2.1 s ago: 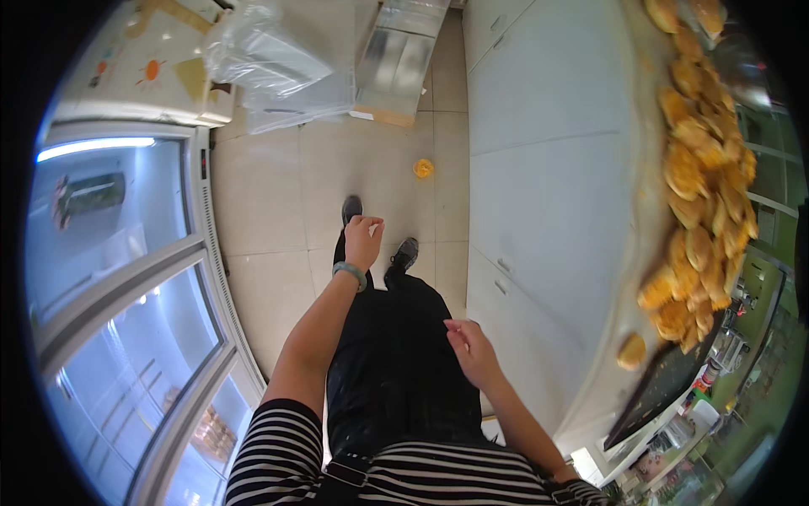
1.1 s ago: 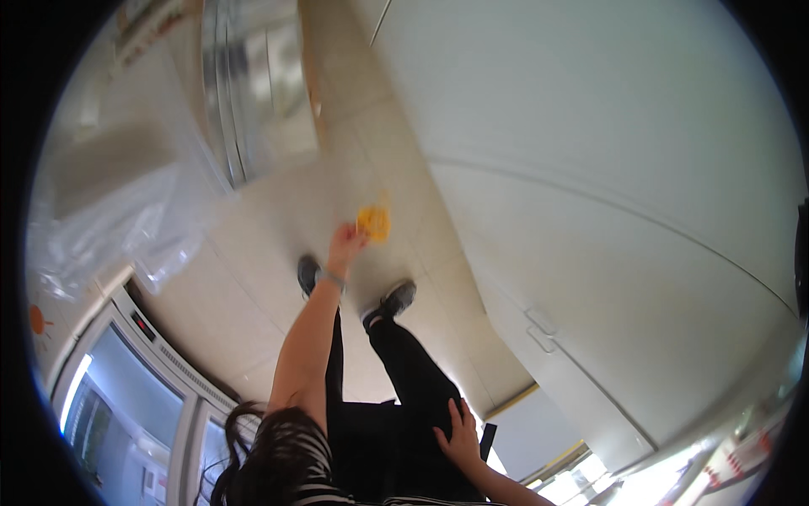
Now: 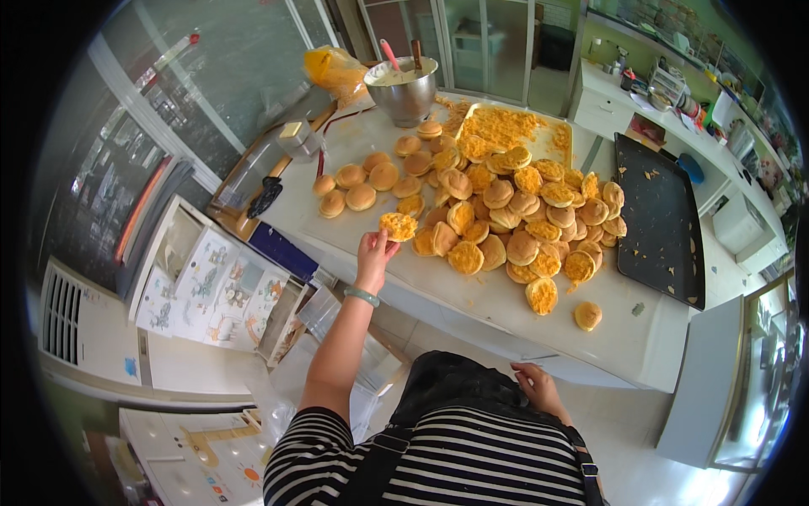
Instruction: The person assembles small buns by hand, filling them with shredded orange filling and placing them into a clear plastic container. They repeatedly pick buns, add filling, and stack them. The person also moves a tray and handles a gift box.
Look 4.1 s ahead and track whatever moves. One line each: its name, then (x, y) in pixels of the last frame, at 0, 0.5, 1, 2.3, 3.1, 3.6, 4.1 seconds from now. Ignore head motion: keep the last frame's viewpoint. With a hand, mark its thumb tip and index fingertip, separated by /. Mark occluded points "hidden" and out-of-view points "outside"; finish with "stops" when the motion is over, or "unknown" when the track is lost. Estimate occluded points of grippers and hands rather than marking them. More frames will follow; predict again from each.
small bun with orange filling: (398, 226) (413, 208) (412, 216) stops
small bun with orange filling: (587, 315) (587, 315) (587, 315) (587, 315) (679, 334) (667, 282) (663, 280)
clear plastic clamshell container: hidden (342, 142) (345, 133) (383, 90) (639, 326) (637, 311) (642, 300)
left hand: (382, 229)/(385, 234) (407, 221)/(405, 212) (362, 162)/(359, 160) (348, 122)/(349, 113) (597, 382)/(601, 375) (599, 373)/(599, 366) (608, 369)/(613, 350)
right hand: (517, 376)/(514, 366) (492, 323)/(489, 313) (481, 290)/(480, 278) (585, 334)/(605, 316) (687, 339)/(679, 328) (677, 285)/(664, 277) (675, 283)/(662, 272)

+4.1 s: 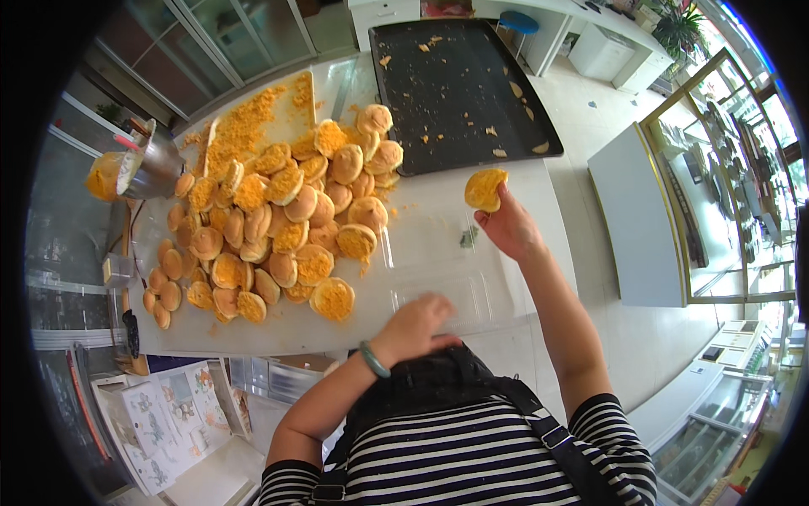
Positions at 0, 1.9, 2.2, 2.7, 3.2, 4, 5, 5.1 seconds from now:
small bun with orange filling: (484, 190) (281, 388) (267, 370) (319, 340) (316, 341) (379, 334) (377, 323) (378, 323)
small bun with orange filling: (332, 299) (332, 299) (332, 299) (332, 299) (337, 296) (379, 285) (373, 283) (368, 289)
left hand: (457, 334)/(454, 309) (292, 394)/(271, 379) (280, 382)/(257, 364) (325, 354)/(314, 330) (320, 352)/(314, 332) (377, 342)/(379, 322) (372, 332)/(374, 317) (373, 331)/(373, 317)
right hand: (506, 182)/(483, 176) (416, 330)/(400, 317) (421, 325)/(408, 311) (342, 360)/(332, 311) (352, 315)/(350, 278) (383, 310)/(389, 251) (387, 295)/(377, 268) (385, 295)/(371, 272)

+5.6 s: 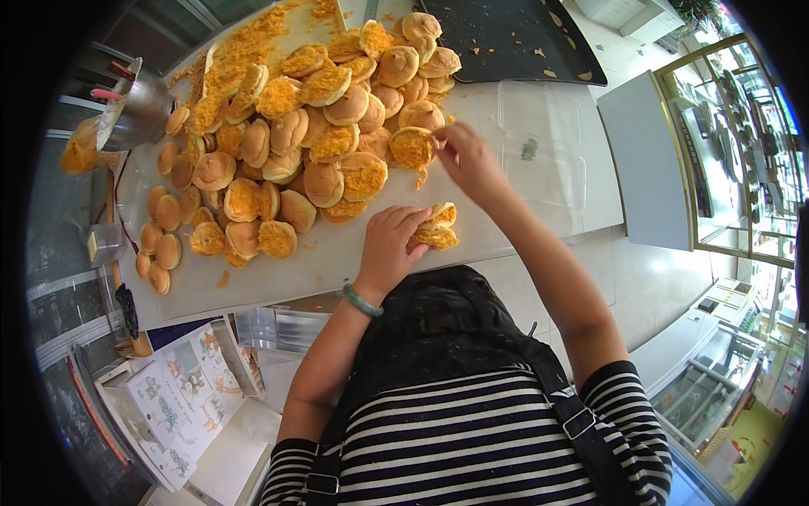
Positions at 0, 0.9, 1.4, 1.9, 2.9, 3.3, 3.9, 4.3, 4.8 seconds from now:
small bun with orange filling: (435, 237) (435, 247) (433, 239) (520, 192) stops
small bun with orange filling: (439, 215) (442, 226) (428, 224) (519, 179) stops
small bun with orange filling: (411, 148) (425, 187) (424, 209) (520, 167) (521, 158) stops
small bun with orange filling: (421, 118) (421, 118) (421, 118) (421, 118) (426, 135) (437, 207) (436, 241) stops
small bun with orange filling: (362, 176) (362, 176) (362, 176) (362, 176) (362, 176) (362, 176) (363, 180) (422, 189) (438, 214)
left hand: (427, 247)/(428, 212) (426, 257)/(431, 226) (424, 250)/(414, 194) (501, 205)/(509, 155) (445, 217)/(411, 170) (439, 231)/(415, 165) (430, 257)/(428, 230) (433, 257)/(433, 231) (432, 244)/(429, 205)
right hand: (434, 156)/(432, 145) (442, 195)/(423, 166) (443, 247)/(427, 190) (521, 204)/(524, 158) (427, 154)/(434, 128) (449, 227)/(445, 186) (381, 199)/(370, 153) (439, 198)/(429, 177) (420, 183)/(410, 168)

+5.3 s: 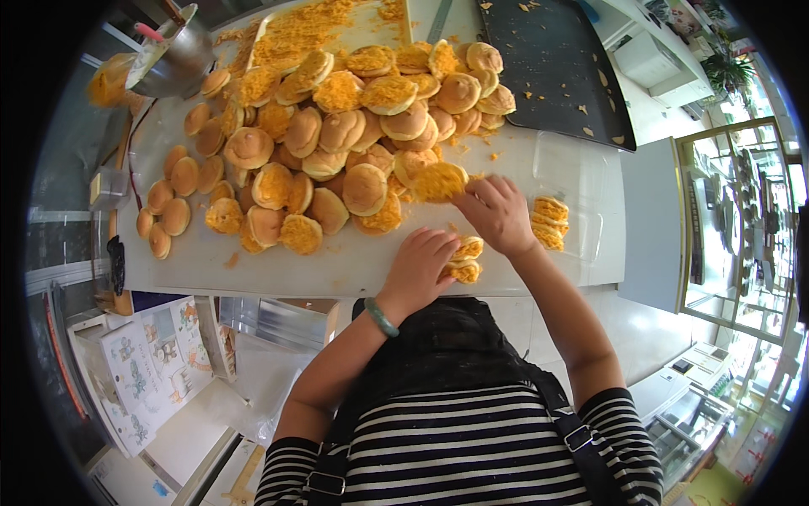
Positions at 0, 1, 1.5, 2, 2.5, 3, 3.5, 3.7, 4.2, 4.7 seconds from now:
small bun with orange filling: (547, 237) (547, 237) (547, 237) (547, 237) (547, 237) (530, 237) (541, 243) (538, 240) hidden hidden
small bun with orange filling: (463, 271) (462, 273) (453, 264) (582, 242) (564, 247) (553, 245) (560, 245) (559, 242) hidden hidden
small bun with orange filling: (466, 248) (459, 258) (455, 251) (585, 231) (568, 234) (557, 231) hidden hidden hidden hidden
small bun with orange filling: (439, 182) (454, 233) (454, 237) (586, 220) (571, 220) (562, 218) hidden hidden hidden hidden
clear plastic clamshell container: (569, 202) (569, 202) (569, 202) (569, 202) (569, 202) (565, 227) (563, 232) (560, 231) (581, 166) (570, 165)
left hand: (450, 278)/(459, 242) (449, 280)/(454, 233) (446, 273)/(452, 217) (565, 248)/(583, 204) (545, 193)/(532, 159) (505, 203)/(547, 195) (533, 260)/(565, 203) (530, 258)/(562, 201) (557, 192)/(564, 140) (163, 197)/(151, 188)
right hand: (457, 206)/(459, 201) (462, 262)/(457, 221) (458, 274)/(458, 225) (577, 254)/(589, 211) (581, 259)/(597, 228) (579, 256)/(573, 246) (582, 239)/(577, 235) (579, 208)/(573, 210) (578, 209)/(594, 188) (558, 243)/(569, 221)

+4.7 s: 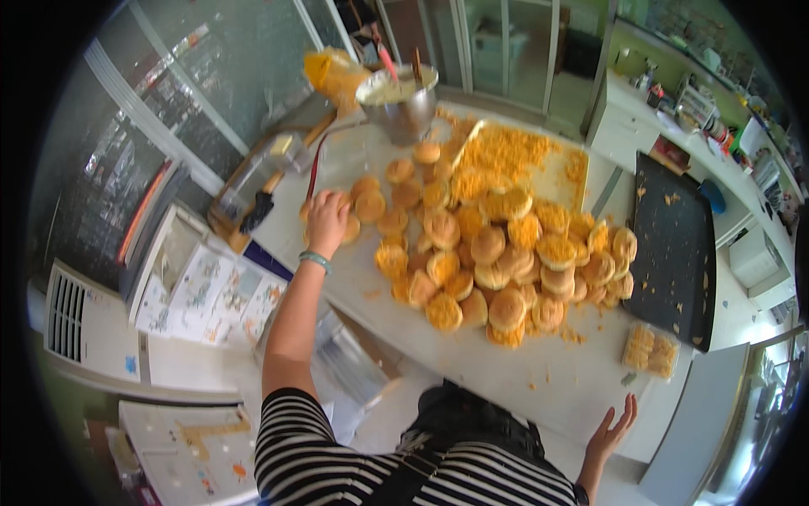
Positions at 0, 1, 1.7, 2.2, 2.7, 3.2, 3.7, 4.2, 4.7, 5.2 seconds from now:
small bun with orange filling: (507, 309) (507, 309) (507, 309) (507, 309) (507, 309) (514, 313) (499, 379) (505, 389) stops
small bun with orange filling: (507, 333) (507, 333) (507, 333) (507, 333) (507, 333) (507, 333) (507, 333) (505, 326) (513, 349) (510, 358)
clear plastic clamshell container: (346, 162) (347, 152) (313, 107) (582, 368) (571, 377) (580, 377) stops
left hand: (348, 208)/(343, 193) (336, 168)/(335, 167) (301, 129)/(302, 127) (498, 404)/(511, 403) (535, 381)/(543, 364) (509, 321)/(518, 297) (490, 391)/(507, 352) (493, 398)/(505, 383) stops
right hand: (614, 411)/(630, 396) (569, 395)/(586, 378) (564, 395)/(577, 378) (623, 397)/(607, 379) (590, 387)/(612, 368) (536, 366)/(554, 342) (500, 393)/(509, 363) (490, 348)/(518, 313) (507, 365)/(524, 326) (510, 374)/(515, 343)

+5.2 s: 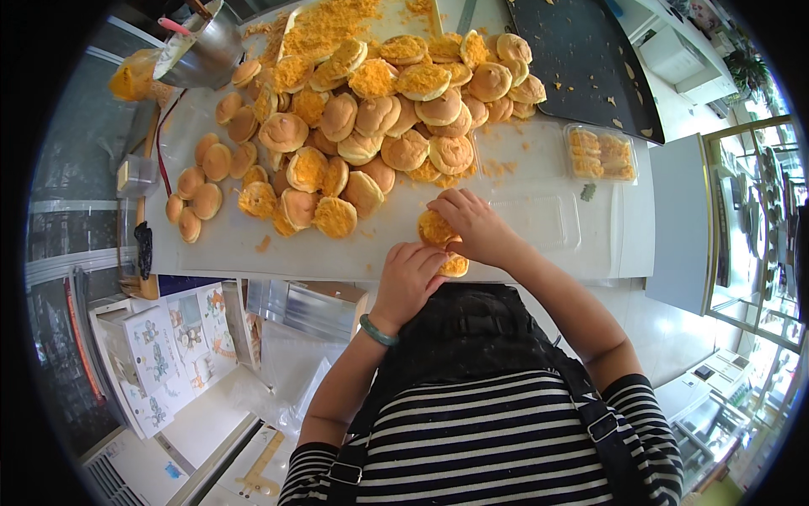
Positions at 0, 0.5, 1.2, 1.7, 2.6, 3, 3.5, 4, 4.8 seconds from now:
small bun with orange filling: (453, 266) (453, 262) (460, 253) (465, 263) stops
small bun with orange filling: (436, 226) (435, 217) (456, 233) (464, 240) stops
small bun with orange filling: (450, 153) (450, 153) (450, 153) (440, 182) (448, 203) (447, 203) stops
left hand: (444, 279)/(446, 255) (446, 277)/(445, 258) (455, 262)/(449, 212) (458, 273)/(455, 231) (464, 270)/(461, 226) stops
right hand: (449, 242)/(433, 206) (452, 234)/(434, 203) (459, 223)/(457, 200) (457, 197)/(453, 174) (464, 222)/(453, 182) (462, 218)/(449, 184) (462, 219)/(445, 185) stops

